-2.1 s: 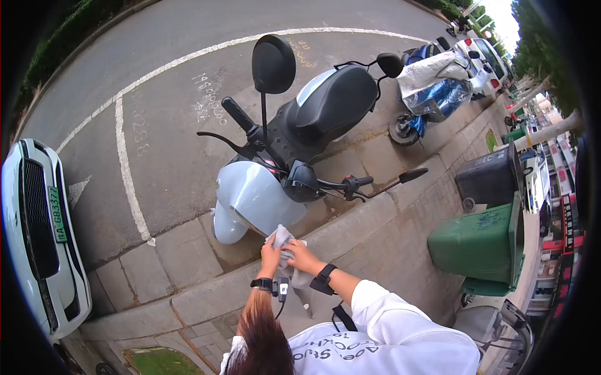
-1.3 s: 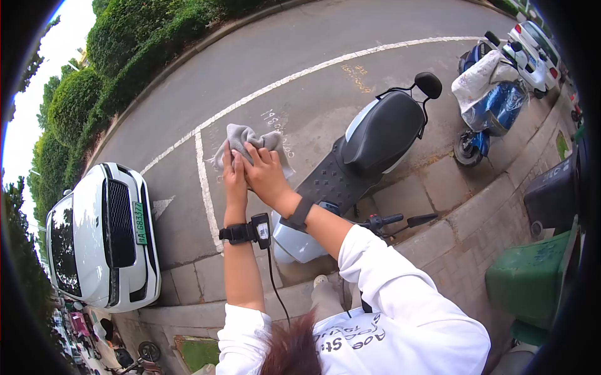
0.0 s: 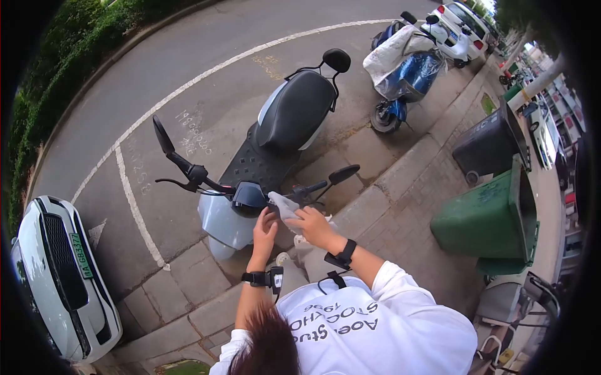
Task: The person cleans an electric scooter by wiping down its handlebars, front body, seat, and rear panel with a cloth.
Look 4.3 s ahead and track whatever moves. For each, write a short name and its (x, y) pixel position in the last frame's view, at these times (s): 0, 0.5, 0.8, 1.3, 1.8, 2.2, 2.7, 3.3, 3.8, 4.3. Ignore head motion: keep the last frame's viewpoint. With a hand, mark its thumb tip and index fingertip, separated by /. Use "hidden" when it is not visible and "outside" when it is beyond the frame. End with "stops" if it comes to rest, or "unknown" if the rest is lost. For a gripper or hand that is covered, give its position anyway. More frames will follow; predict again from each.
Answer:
light grey cleaning cloth: (286, 208) (342, 200) (344, 160) (334, 169) (342, 166) (340, 166) (332, 172) (335, 172) (333, 198) (267, 173)
left hand: (277, 223)/(266, 207) (326, 201)/(325, 196) (336, 178)/(327, 167) (328, 181)/(326, 179) (320, 179)/(325, 172) (318, 186)/(326, 175) (310, 193)/(316, 181) (318, 191)/(324, 181) (318, 206)/(326, 199) (268, 184)/(265, 178)
right hand: (299, 228)/(286, 222) (356, 198)/(344, 191) (348, 181)/(345, 164) (349, 177)/(339, 169) (355, 180)/(346, 176) (351, 190)/(340, 185) (342, 193)/(333, 189) (351, 192)/(342, 190) (345, 215)/(334, 208) (336, 214)/(331, 208)

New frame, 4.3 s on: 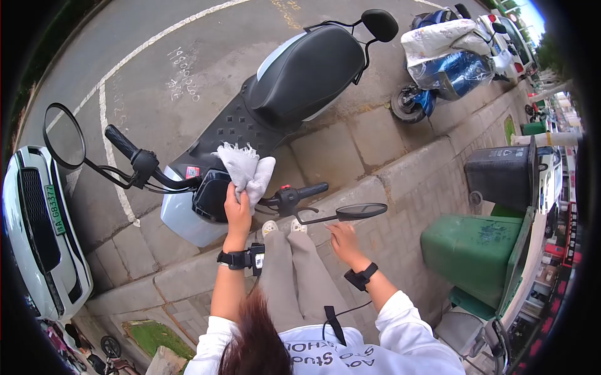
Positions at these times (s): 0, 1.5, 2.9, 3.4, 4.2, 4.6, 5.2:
light grey cleaning cloth: (246, 172) (280, 188) (286, 206) (256, 190) (288, 232) (295, 224) (278, 215)
left hand: (244, 191)/(242, 179) (297, 214)/(297, 205) (291, 223)/(291, 219) (256, 206)/(246, 198) (284, 238)/(278, 228) (279, 229)/(278, 225) (263, 217)/(259, 208)
right hand: (331, 239)/(326, 229) (308, 212)/(299, 200) (302, 223)/(299, 213) (330, 201)/(327, 193) (297, 248)/(295, 232) (326, 227)/(330, 223) (286, 222)/(290, 206)

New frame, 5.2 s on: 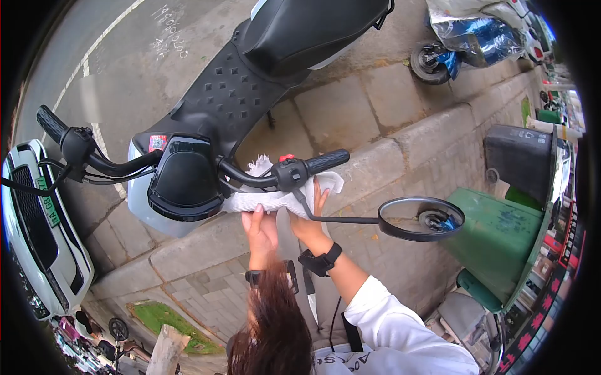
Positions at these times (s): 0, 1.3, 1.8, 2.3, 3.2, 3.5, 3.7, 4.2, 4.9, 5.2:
light grey cleaning cloth: (277, 197) (283, 197) (315, 197) (289, 211) (151, 212) (155, 197) (149, 193) (166, 192) (162, 197) (152, 186)
left hand: (254, 204)/(250, 189) (279, 200)/(272, 192) (306, 199)/(300, 189) (242, 221)/(258, 213) (151, 225)/(147, 212) (175, 215)/(161, 195) (145, 188)/(136, 171) (176, 215)/(172, 195) (186, 213)/(179, 194) (172, 185)/(156, 158)
right hand: (289, 205)/(294, 183) (304, 189)/(317, 171) (340, 202)/(342, 184) (326, 233)/(311, 220) (197, 234)/(191, 229) (193, 238)/(182, 231) (170, 212)/(159, 197) (216, 235)/(214, 222) (209, 226)/(213, 211) (180, 217)/(178, 200)

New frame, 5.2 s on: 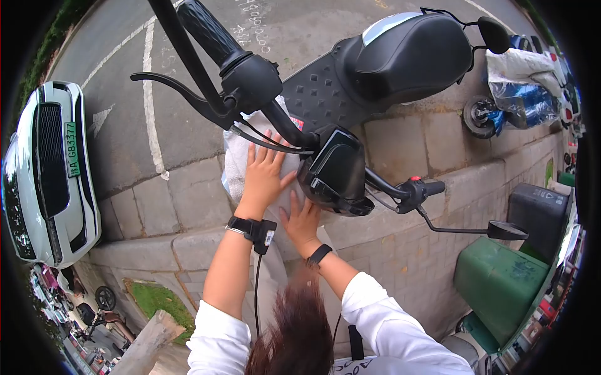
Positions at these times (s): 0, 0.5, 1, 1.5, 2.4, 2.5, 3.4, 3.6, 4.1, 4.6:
light grey cleaning cloth: (263, 169) (262, 167) (286, 215) (267, 195) (257, 184) (268, 193) (256, 186) (253, 184) (267, 172) (286, 200)
left hand: (293, 174)/(287, 141) (235, 148)/(234, 136) (260, 218)/(274, 208) (262, 204)/(263, 191) (268, 187)/(263, 176) (279, 203)/(276, 191) (262, 209)/(243, 200) (257, 202)/(227, 185) (286, 203)/(280, 176) (301, 225)/(308, 210)
right hand: (280, 209)/(292, 191) (245, 186)/(244, 160) (277, 232)/(261, 223) (261, 216)/(248, 205) (241, 198)/(232, 185) (261, 215)/(251, 205) (277, 221)/(270, 210) (276, 216)/(266, 198) (292, 218)/(298, 201) (333, 212)/(319, 201)

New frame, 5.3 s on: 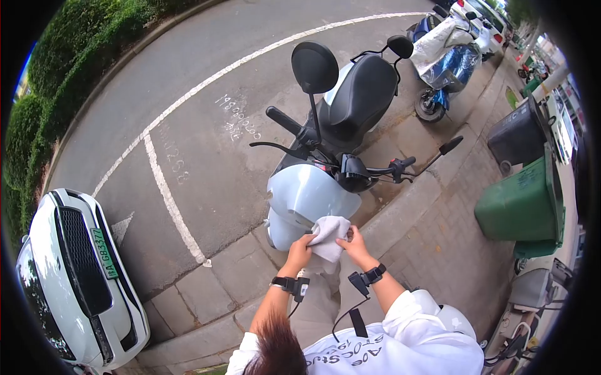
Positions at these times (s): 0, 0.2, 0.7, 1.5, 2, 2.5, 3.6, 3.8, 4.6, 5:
light grey cleaning cloth: (328, 237) (317, 272) (281, 255) (209, 211) (261, 122) (287, 132) (271, 186) (308, 194) (309, 198) (293, 189)
left hand: (307, 248)/(315, 235) (294, 278)/(303, 263) (258, 260)/(262, 244) (193, 207)/(199, 198) (250, 103)/(257, 101) (271, 121)/(278, 121) (264, 170)/(270, 177) (294, 174)/(303, 182) (294, 185)/(310, 191) (282, 182)/(290, 194)
right hand: (337, 238)/(344, 226) (326, 264)/(330, 254) (292, 249)/(305, 251) (211, 205)/(218, 208) (263, 140)/(270, 140) (269, 150)/(279, 146) (259, 189)/(267, 189) (290, 193)/(302, 197) (301, 198)/(308, 209) (286, 193)/(288, 206)

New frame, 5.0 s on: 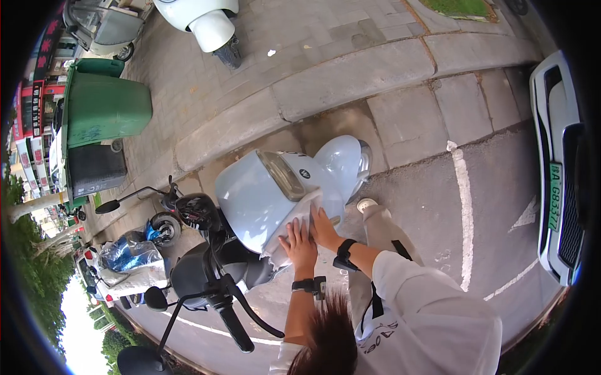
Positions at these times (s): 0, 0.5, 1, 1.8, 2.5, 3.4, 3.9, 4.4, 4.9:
light grey cleaning cloth: (296, 225) (309, 218) (325, 227) (288, 348) (234, 325) (195, 297) (187, 284) (180, 270) (183, 284)
left hand: (309, 237)/(302, 221) (317, 239)/(312, 219) (320, 248)/(319, 236) (291, 360)/(284, 355) (237, 337)/(231, 331) (200, 306)/(192, 298) (189, 291)/(183, 286) (182, 278)/(177, 269) (186, 299)/(181, 292)
right hand: (307, 222)/(312, 204) (315, 214)/(325, 195) (322, 233)/(329, 215) (294, 347)/(284, 339) (234, 317)/(227, 312) (202, 301)/(196, 293) (192, 289)/(188, 280) (181, 276)/(179, 266) (186, 297)/(180, 289)

